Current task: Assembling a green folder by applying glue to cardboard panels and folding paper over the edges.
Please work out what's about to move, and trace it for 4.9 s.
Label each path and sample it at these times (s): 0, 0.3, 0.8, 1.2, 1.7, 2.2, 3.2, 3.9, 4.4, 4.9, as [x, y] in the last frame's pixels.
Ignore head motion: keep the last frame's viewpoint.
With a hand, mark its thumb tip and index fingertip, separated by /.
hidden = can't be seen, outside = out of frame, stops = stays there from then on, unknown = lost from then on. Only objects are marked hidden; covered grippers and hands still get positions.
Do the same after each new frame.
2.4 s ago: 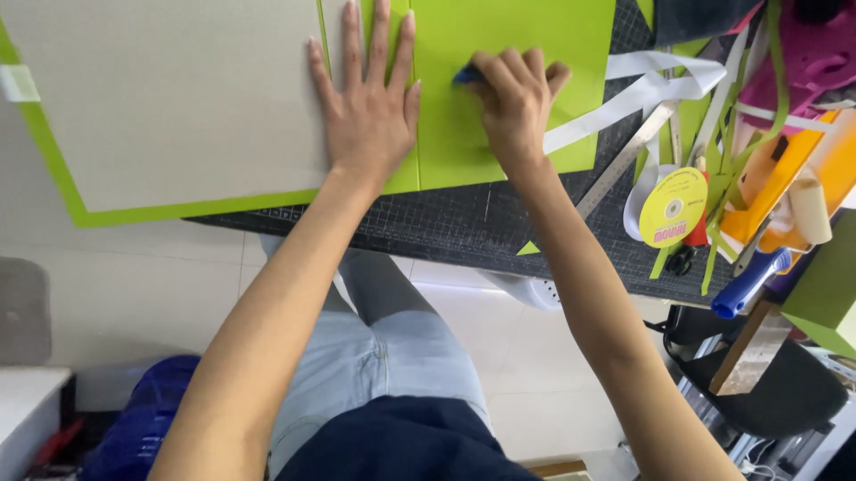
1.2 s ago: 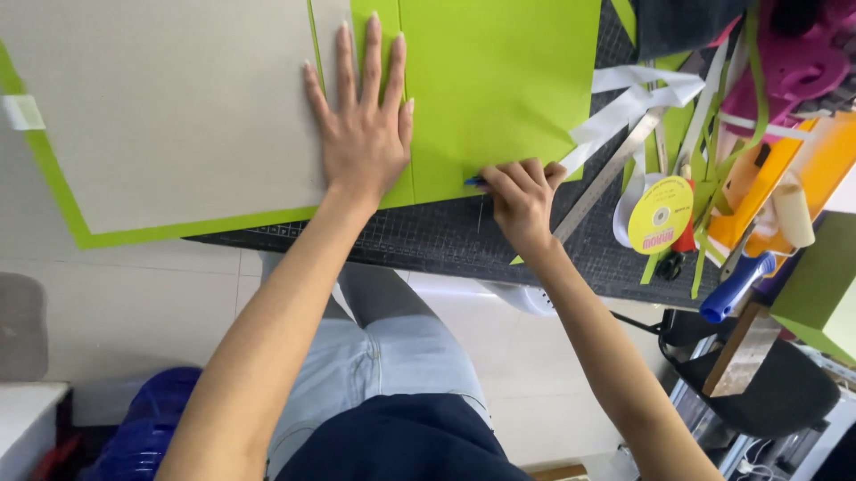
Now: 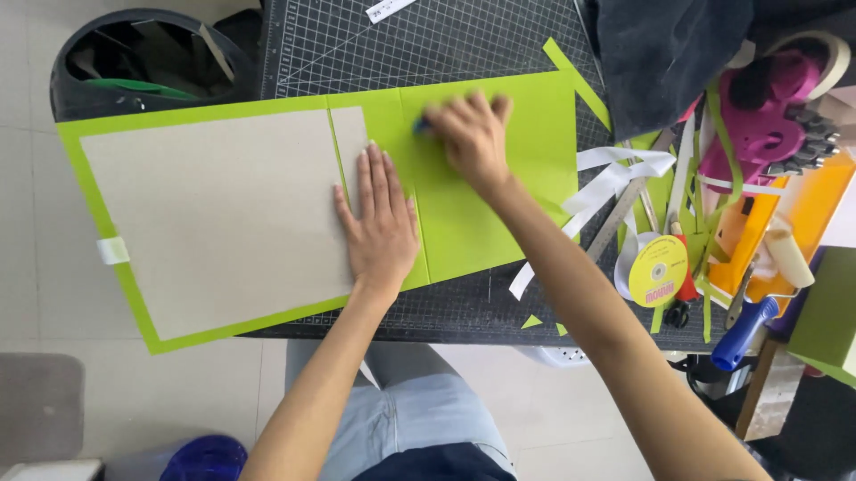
green folder with cardboard panels: [350, 207] [350, 207] [349, 206] [359, 192] stops
blue squeegee: [427, 124] [428, 192] [484, 81] [515, 85] [427, 106] [500, 87] [592, 175] [581, 188] [568, 200] [570, 207]
left hand: [410, 198]/[392, 156] [410, 198]/[392, 155] [384, 123]/[365, 64] [376, 116]/[360, 55] [377, 116]/[362, 54] [384, 123]/[367, 60] [403, 131]/[391, 66] stops
right hand: [434, 121]/[430, 120] [442, 173]/[431, 161] [471, 92]/[479, 57] [498, 96]/[509, 71] [439, 115]/[443, 84] [511, 106]/[503, 72] [574, 176]/[587, 159] [571, 184]/[589, 168] [562, 197]/[575, 179] [564, 205]/[580, 188]

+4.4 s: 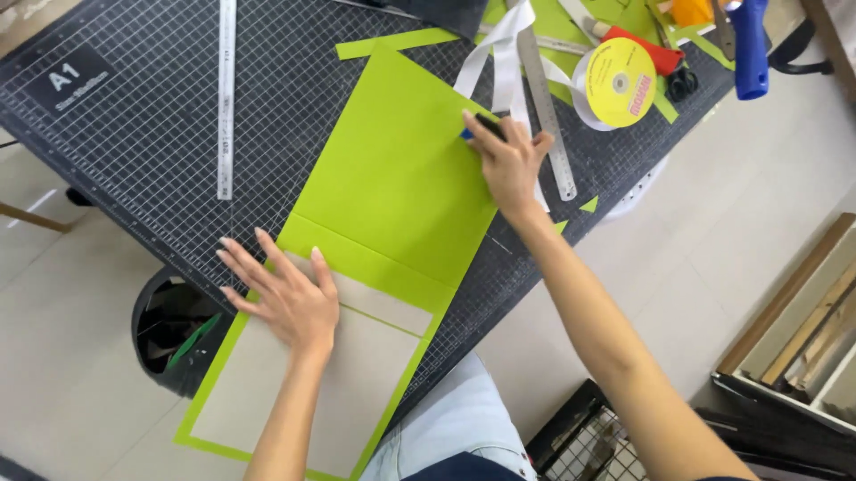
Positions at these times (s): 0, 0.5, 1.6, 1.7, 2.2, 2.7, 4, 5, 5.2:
blue squeegee: [480, 130] [485, 136] [494, 207] [517, 178] [507, 182] [528, 151] [469, 282] [477, 232] [501, 185]
right hand: [473, 132]/[467, 111] [480, 138]/[475, 117] [493, 217]/[485, 210] [509, 189]/[503, 176] [513, 172]/[512, 157] [528, 160]/[522, 143] [472, 274]/[459, 270] [491, 226]/[474, 213] [502, 186]/[489, 177]

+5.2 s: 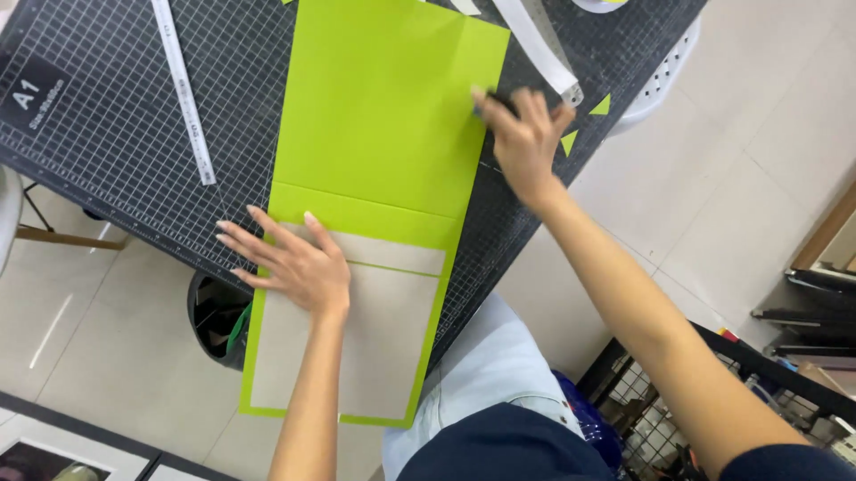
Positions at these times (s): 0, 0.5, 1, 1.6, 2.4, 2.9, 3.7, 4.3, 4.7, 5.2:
green folder with cardboard panels: [361, 230] [364, 235] [394, 281] [386, 264] [380, 290] [375, 290] [372, 295] [376, 289] stops
blue squeegee: [492, 104] [519, 33] [589, 188] [545, 159] [454, 84] [442, 81] [369, 183] [388, 165] [325, 229] [420, 85]
left hand: [304, 215]/[247, 209] [345, 214]/[290, 183] [395, 249]/[351, 210] [435, 199]/[375, 176] [435, 201]/[373, 177] [343, 259]/[299, 227] [329, 266]/[288, 231] [281, 299]/[229, 275] [280, 296]/[227, 274] [279, 288]/[233, 267]
right hand: [494, 106]/[476, 98] [510, 38]/outside [580, 189]/[584, 175] [543, 156]/[537, 147] [452, 90]/[451, 73] [427, 102]/[433, 64] [374, 186]/[370, 158] [370, 187]/[371, 156] [311, 247]/[308, 218] [405, 107]/[413, 68]

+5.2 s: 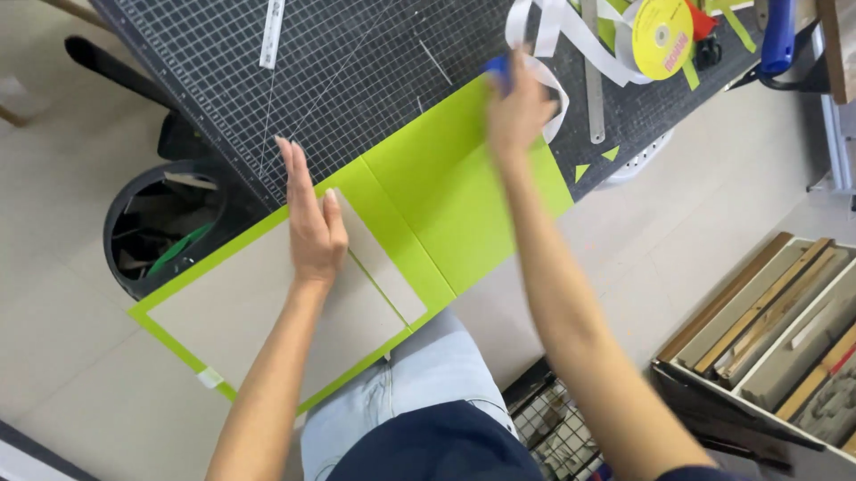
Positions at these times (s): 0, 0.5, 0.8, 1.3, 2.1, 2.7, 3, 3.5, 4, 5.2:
green folder with cardboard panels: [368, 251] [368, 251] [368, 251] [368, 251] [368, 251] [368, 251] [368, 251] [396, 239] [460, 230] [565, 194]
blue squeegee: [499, 69] [533, 91] [432, 187] [463, 246] [475, 247] [598, 170] [617, 99] [619, 106] stops
left hand: [325, 192]/[295, 150] [363, 198]/[318, 142] [377, 198]/[342, 146] [404, 199]/[381, 153] [409, 198]/[392, 154] [414, 196]/[388, 149] [411, 194]/[389, 152] [474, 226]/[446, 185] [542, 258]/[531, 206] [542, 257]/[532, 205]
right hand: [482, 82]/[506, 50] [519, 102]/[545, 78] [456, 199]/[454, 175] [488, 253]/[486, 233] [504, 250]/[513, 229] [608, 168]/[636, 151] [648, 101]/[652, 92] [591, 214]/[583, 219] [609, 210]/[599, 208] [608, 205]/[599, 208]

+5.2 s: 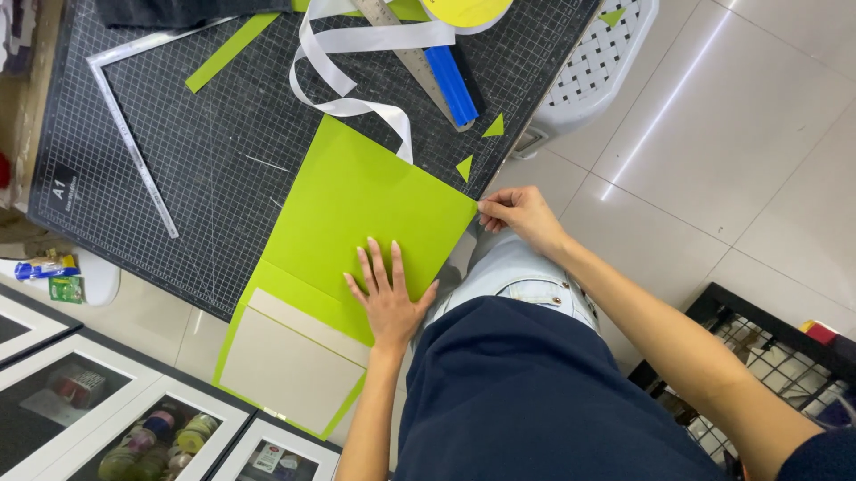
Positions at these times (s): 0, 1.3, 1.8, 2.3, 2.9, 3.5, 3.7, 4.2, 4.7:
green folder with cardboard panels: [332, 294] [332, 294] [332, 294] [332, 294] [332, 294] [332, 294] [332, 294] [332, 294] [295, 288]
small glue brush: hidden outside outside outside [487, 249] [482, 251] [482, 248] outside outside
left hand: [440, 283]/[396, 244] [482, 217]/[496, 188] [482, 221]/[481, 205] [478, 216]/[475, 204] [425, 183]/[439, 165] [426, 184]/[441, 166] [425, 184]/[441, 166] [433, 188]/[440, 166] [438, 197]/[419, 155]
right hand: [481, 206]/[479, 211] outside outside unknown

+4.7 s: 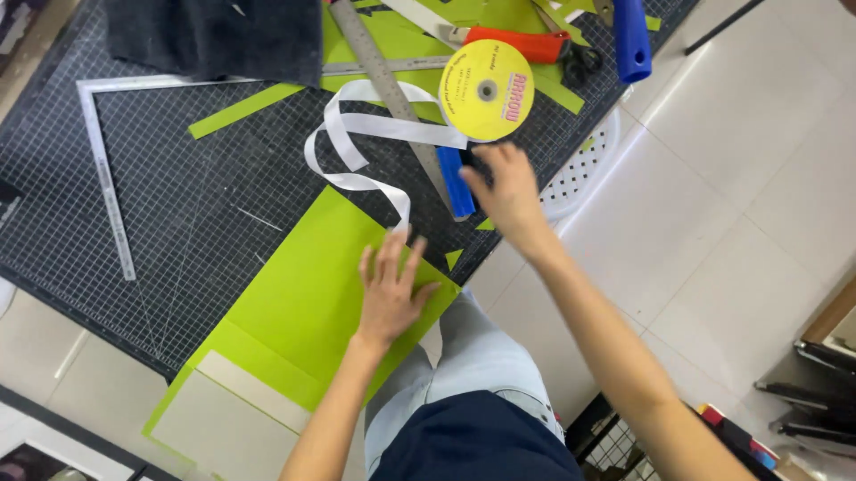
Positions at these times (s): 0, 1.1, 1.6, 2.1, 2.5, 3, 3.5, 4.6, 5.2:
green folder with cardboard panels: [281, 361] [296, 363] [290, 363] [290, 363] [280, 366] [261, 372] [234, 378] stops
blue squeegee: [457, 182] [465, 327] [486, 284] [498, 269] [291, 33] [417, 68] [417, 68] [417, 68] hidden
dark gray cloth: [217, 35] [217, 35] [217, 35] [217, 35] [217, 35] [217, 35] [319, 116] [363, 159] [316, 97]
left hand: [437, 282]/[427, 243] [442, 284]/[403, 242] [439, 283]/[402, 243] [438, 280]/[400, 240] [420, 286]/[404, 247] [404, 265]/[350, 228] [369, 251]/[315, 222] [364, 251]/[320, 221] [362, 252]/[318, 221]
right hand: [464, 165]/[479, 148] [467, 320]/[480, 307] [477, 291]/[493, 288] [490, 263]/[510, 255] [286, 43]/[305, 37] [310, 34]/[340, 45] [384, 138]/[404, 136] [428, 268]/[419, 257] [364, 131]/[354, 108]

